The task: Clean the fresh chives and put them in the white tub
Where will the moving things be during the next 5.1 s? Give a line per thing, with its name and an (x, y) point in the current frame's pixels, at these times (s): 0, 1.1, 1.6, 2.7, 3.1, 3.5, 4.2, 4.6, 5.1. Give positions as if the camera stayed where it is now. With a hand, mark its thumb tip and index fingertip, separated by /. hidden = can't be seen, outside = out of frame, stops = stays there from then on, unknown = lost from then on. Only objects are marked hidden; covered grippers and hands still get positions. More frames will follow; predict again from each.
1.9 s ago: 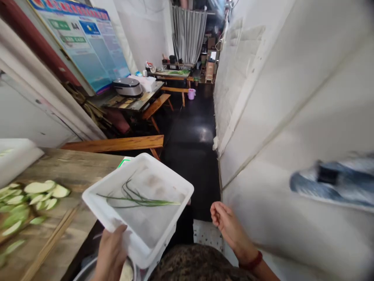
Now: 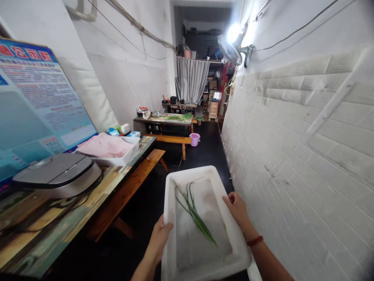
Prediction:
white plastic tub: (202, 225) (201, 140) (205, 123) (195, 115) (194, 113) (192, 112) stops
few loose chive stalks: (197, 218) (200, 138) (203, 127) (194, 114) (193, 113) (190, 112) stops
left hand: (175, 225)/(174, 213) (193, 139)/(192, 137) (197, 127)/(196, 126) (195, 114)/(192, 116) (194, 112)/(193, 114) (191, 111)/(189, 113) (195, 111)/(194, 113) (193, 111)/(193, 113) (192, 112)/(191, 114)
right hand: (225, 196)/(229, 199) (209, 130)/(209, 133) (215, 118)/(215, 121) unknown

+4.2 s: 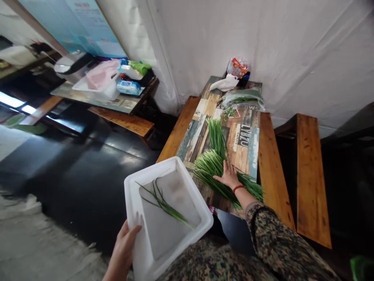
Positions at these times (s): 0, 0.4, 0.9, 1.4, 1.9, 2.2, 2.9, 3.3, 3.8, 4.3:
white plastic tub: (167, 212) (170, 208) (175, 200) (170, 200) (169, 195) (170, 194) (168, 195) (162, 196) (181, 186) hidden
large bunch of chives: (225, 176) (227, 184) (229, 178) (229, 183) (229, 184) (230, 188) (229, 186) (225, 180) (222, 181) (191, 177)
few loose chive stalks: (164, 205) (169, 199) (172, 193) (167, 191) (168, 187) (168, 186) (166, 185) (161, 187) (180, 178) hidden
left hand: (143, 228)/(139, 216) (148, 214)/(147, 205) (152, 207)/(151, 198) (149, 207)/(147, 199) (150, 203)/(147, 194) (149, 202)/(147, 193) (147, 200)/(145, 189) (141, 200)/(140, 190) (162, 181)/(163, 174) unknown
right hand: (214, 175)/(225, 160) (210, 190)/(216, 171) (214, 183)/(221, 165) (221, 184)/(218, 169) (217, 192)/(217, 172) (217, 193)/(215, 176) (207, 195)/(206, 171) (214, 181)/(214, 166) (214, 188)/(206, 172) (184, 191)/(177, 191)

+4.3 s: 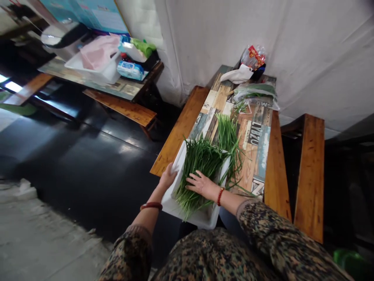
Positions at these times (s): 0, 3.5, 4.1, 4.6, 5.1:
white plastic tub: hidden (190, 188) (170, 174) (182, 183) (201, 174)
large bunch of chives: (200, 173) (190, 177) (166, 162) (175, 170) (194, 171)
few loose chive stalks: hidden (231, 126) (251, 201) (245, 154) (268, 147)
right hand: (194, 188)/(187, 188) (234, 117)/(233, 121) (253, 188)/(254, 191) (248, 144)/(247, 147) (282, 146)/(278, 148)

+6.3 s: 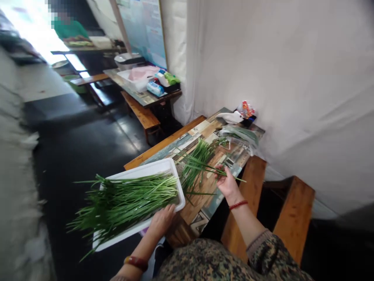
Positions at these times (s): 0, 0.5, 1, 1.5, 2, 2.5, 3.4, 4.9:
white plastic tub: (139, 201) (149, 217) (152, 189) (144, 191) (148, 186) (149, 188) (154, 188) (160, 193)
large bunch of chives: (129, 201) (146, 224) (148, 198) (141, 200) (143, 196) (146, 197) (153, 197) (159, 197)
few loose chive stalks: (212, 169) (211, 153) (213, 150) (219, 153) (186, 175) (201, 176) (217, 152) (212, 168)
left hand: (174, 213)/(175, 209) (183, 180)/(180, 181) (181, 166)/(174, 162) (170, 194)/(168, 196) (169, 190)/(167, 192) (175, 190)/(174, 191) (178, 181)/(173, 180) (211, 175)/(209, 174)
right hand: (224, 166)/(221, 166) (220, 149)/(218, 148) (224, 143)/(222, 144) (225, 146)/(223, 147) (188, 181)/(182, 184) (208, 181)/(206, 184) (219, 139)/(218, 145) (217, 153)/(213, 155)

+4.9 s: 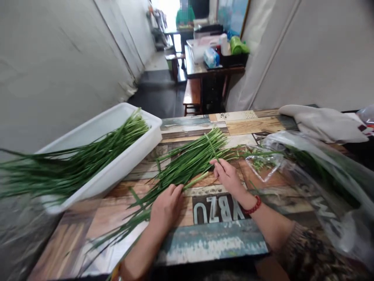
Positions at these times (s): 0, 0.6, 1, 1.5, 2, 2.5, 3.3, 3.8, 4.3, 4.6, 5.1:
few loose chive stalks: (190, 184) (185, 191) (186, 174) (188, 175) (191, 176) (193, 173) (194, 174) (188, 173) (201, 176) (200, 179) (180, 168)
left hand: (182, 195)/(184, 190) (203, 177)/(205, 175) (198, 171)/(196, 175) (198, 174)/(196, 179) (199, 175)/(196, 183) (198, 175)/(195, 177) (198, 175)/(198, 172) (196, 172)/(197, 172) (203, 178)/(203, 175) (204, 181)/(205, 182) (184, 169)/(187, 166)
right hand: (216, 165)/(210, 166) (200, 181)/(204, 186) (207, 168)/(208, 172) (217, 162)/(217, 157) (233, 150)/(227, 155) (215, 161)/(216, 164) (238, 156)/(240, 160) (217, 170)/(214, 166) (219, 169)/(214, 165) (239, 148)/(236, 149) (227, 165)/(225, 166)

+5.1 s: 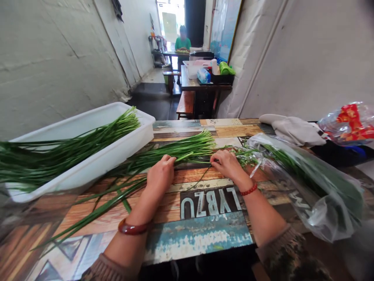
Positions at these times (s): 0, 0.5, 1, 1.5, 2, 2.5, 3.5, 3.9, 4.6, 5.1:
few loose chive stalks: (169, 163) (180, 167) (180, 168) (181, 169) (179, 168) (174, 161) (179, 171) (174, 164) (170, 156) (172, 161)
left hand: (173, 164)/(177, 162) (187, 167)/(190, 168) (186, 168)/(186, 171) (188, 169)/(189, 171) (188, 168)/(186, 172) (179, 160)/(179, 162) (189, 168)/(189, 172) (185, 163)/(186, 167) (179, 160)/(180, 159) (178, 159)/(180, 163)
right hand: (215, 162)/(213, 163) (203, 165)/(202, 166) (207, 159)/(206, 159) (201, 163)/(200, 164) (225, 146)/(224, 154) (212, 158)/(210, 156) (200, 166)/(200, 168) (196, 172)/(196, 174) (219, 150)/(218, 150) (211, 155)/(210, 157)

